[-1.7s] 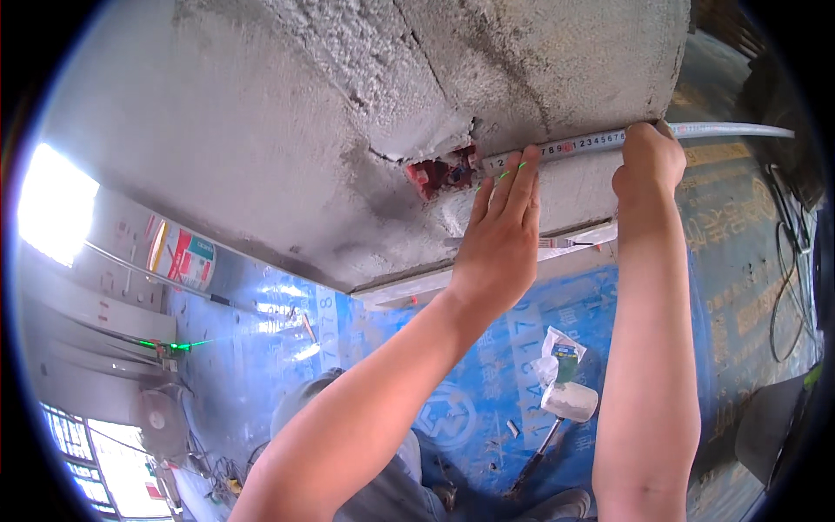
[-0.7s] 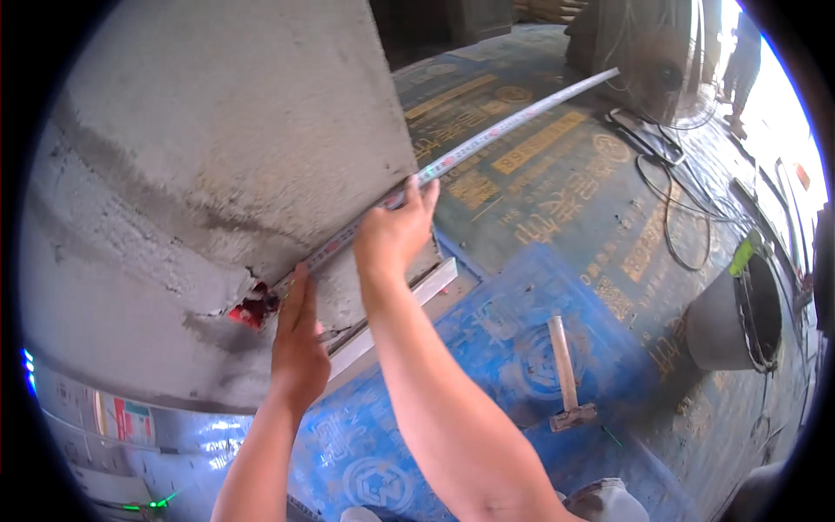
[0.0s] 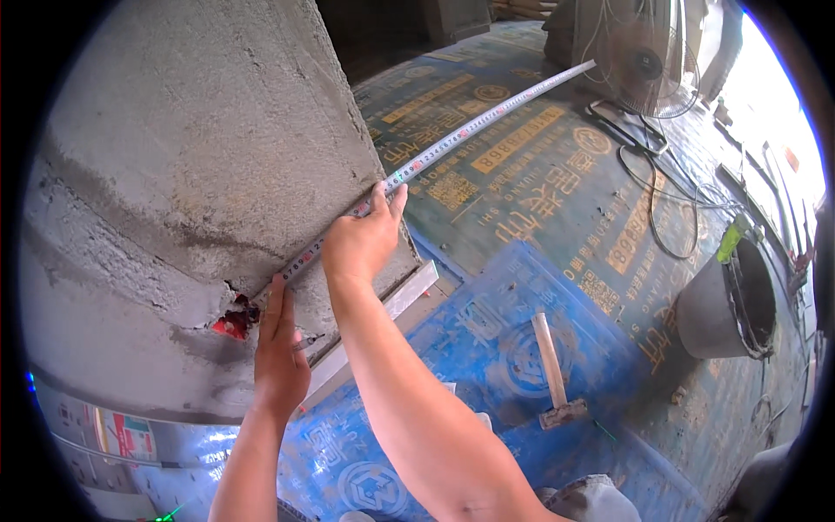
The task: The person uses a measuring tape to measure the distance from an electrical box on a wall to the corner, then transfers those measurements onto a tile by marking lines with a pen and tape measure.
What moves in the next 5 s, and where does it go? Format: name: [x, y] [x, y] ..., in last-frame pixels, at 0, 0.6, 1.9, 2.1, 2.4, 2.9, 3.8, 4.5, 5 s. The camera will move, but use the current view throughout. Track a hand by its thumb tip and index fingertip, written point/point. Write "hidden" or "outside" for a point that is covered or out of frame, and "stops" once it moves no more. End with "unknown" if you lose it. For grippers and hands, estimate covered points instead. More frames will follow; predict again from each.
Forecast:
white measuring tape strip: [415, 166] [411, 167] [393, 179] [392, 180] [392, 180] [405, 170] [407, 171] [402, 174] [417, 117]
white marking pen: [301, 345] [311, 344] [323, 334] [328, 333] [321, 335] [307, 341] [303, 341] [305, 340] [316, 329]
right hand: [362, 218]/[381, 185] [361, 221]/[382, 184] [374, 202]/[393, 178] [375, 203]/[394, 178] [375, 203]/[394, 178] [368, 208]/[383, 184] [360, 217]/[377, 188] [363, 209]/[375, 183] [398, 135]/[396, 157]

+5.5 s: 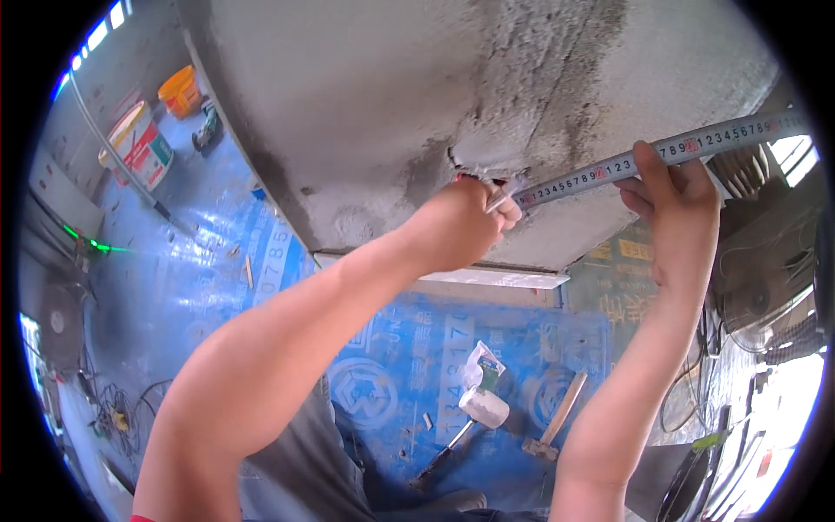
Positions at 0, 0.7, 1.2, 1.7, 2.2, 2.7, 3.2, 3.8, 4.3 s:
white measuring tape strip: [691, 145] [572, 118] [548, 102] [537, 142] [526, 152] [525, 152] [525, 156] [544, 188] [557, 428]
white marking pen: [501, 196] [473, 105] [477, 115] [419, 376] [447, 470] [447, 471] [444, 464] [488, 463] [471, 487]
left hand: [503, 217]/[510, 218] [483, 168]/[486, 165] [455, 192]/[456, 189] [452, 430]/[449, 426] [433, 487]/[431, 483] [436, 485]/[433, 479] [456, 483]/[453, 475] [505, 467]/[501, 457] outside/[463, 518]
right hand: [643, 142]/[639, 161] [513, 189]/[527, 199] [501, 176]/[518, 184] [496, 184]/[513, 204] [492, 182]/[510, 198] [494, 179]/[507, 196] [493, 182]/[506, 199] [533, 206]/[540, 206] [591, 405]/[624, 378]

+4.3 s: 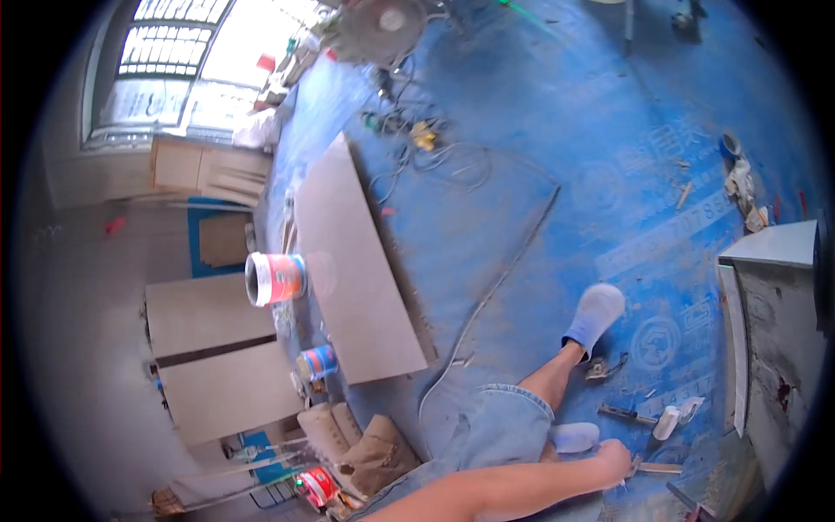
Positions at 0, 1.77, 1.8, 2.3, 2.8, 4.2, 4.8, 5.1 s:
white measuring tape strip: [685, 499] [298, 280] [300, 281] [409, 313] [431, 322] [439, 313] stops
white marking pen: [634, 465] [304, 287] [303, 287] [329, 284] [374, 340] [373, 346] [364, 347] [365, 346]
left hand: [608, 475]/[610, 468] [293, 280]/[304, 272] [292, 280]/[303, 272] [404, 318]/[420, 302] [440, 318]/[453, 307] [424, 323]/[424, 321] stops
right hand: [696, 509]/[700, 515] [287, 264]/[289, 271] [291, 266]/[296, 272] [333, 289]/[334, 277] [381, 340]/[382, 333] [384, 343]/[379, 337] [375, 345]/[372, 338] [376, 345]/[373, 336]

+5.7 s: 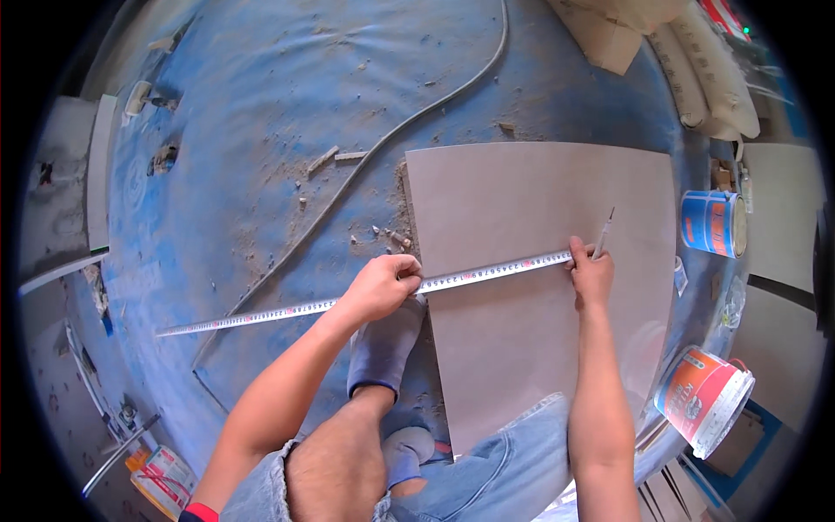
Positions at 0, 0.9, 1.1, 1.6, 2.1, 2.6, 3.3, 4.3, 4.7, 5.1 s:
white measuring tape strip: [378, 294] [381, 292] [379, 292] [390, 289] [400, 286] [399, 288] [400, 314] [401, 345] [409, 359] [436, 309]
white marking pen: [601, 238] [611, 239] [641, 246] [599, 289] [585, 278] [584, 275] [578, 291] [576, 322] [602, 329] [611, 275]
left hand: [415, 282]/[415, 281] [418, 279]/[419, 279] [416, 279]/[417, 280] [410, 281]/[407, 282] [406, 278]/[406, 281] [407, 278]/[406, 280] [410, 306]/[409, 311] [410, 336]/[408, 338] [416, 351]/[415, 352] [435, 302]/[436, 303]
right hand: [573, 238]/[579, 254] [586, 239]/[588, 256] [628, 241]/[618, 253] [601, 298]/[600, 302] [588, 287]/[587, 290] [587, 282]/[585, 293] [583, 306]/[581, 309] [581, 341]/[577, 343] [595, 335]/[594, 346] [599, 264]/[595, 272]

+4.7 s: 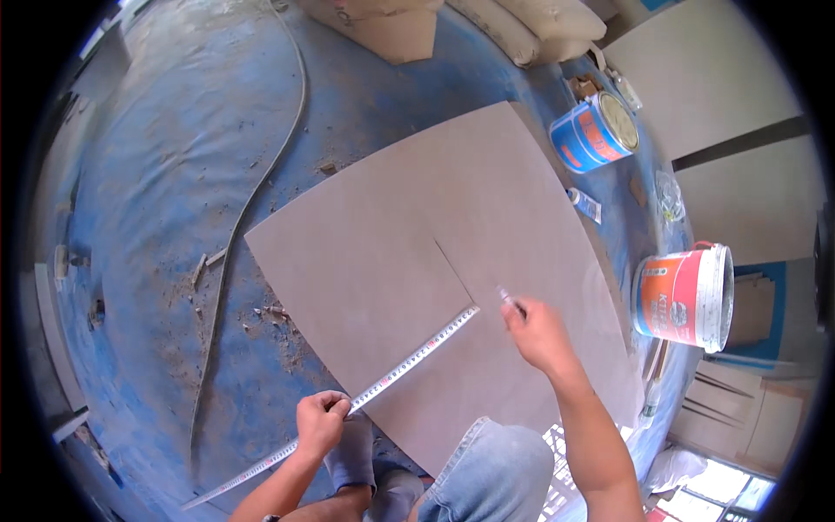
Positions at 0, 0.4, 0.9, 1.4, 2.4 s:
white measuring tape strip: [342, 412] [331, 358] [311, 346] stops
white marking pen: [510, 301] [494, 245] [490, 225] [499, 241] [492, 241]
left hand: [344, 403]/[346, 404] [330, 353]/[332, 353] [301, 346]/[304, 347] stops
right hand: [504, 311]/[513, 321] [474, 242]/[477, 252] [471, 231]/[484, 234] [503, 239]/[506, 242] [495, 244]/[499, 250]

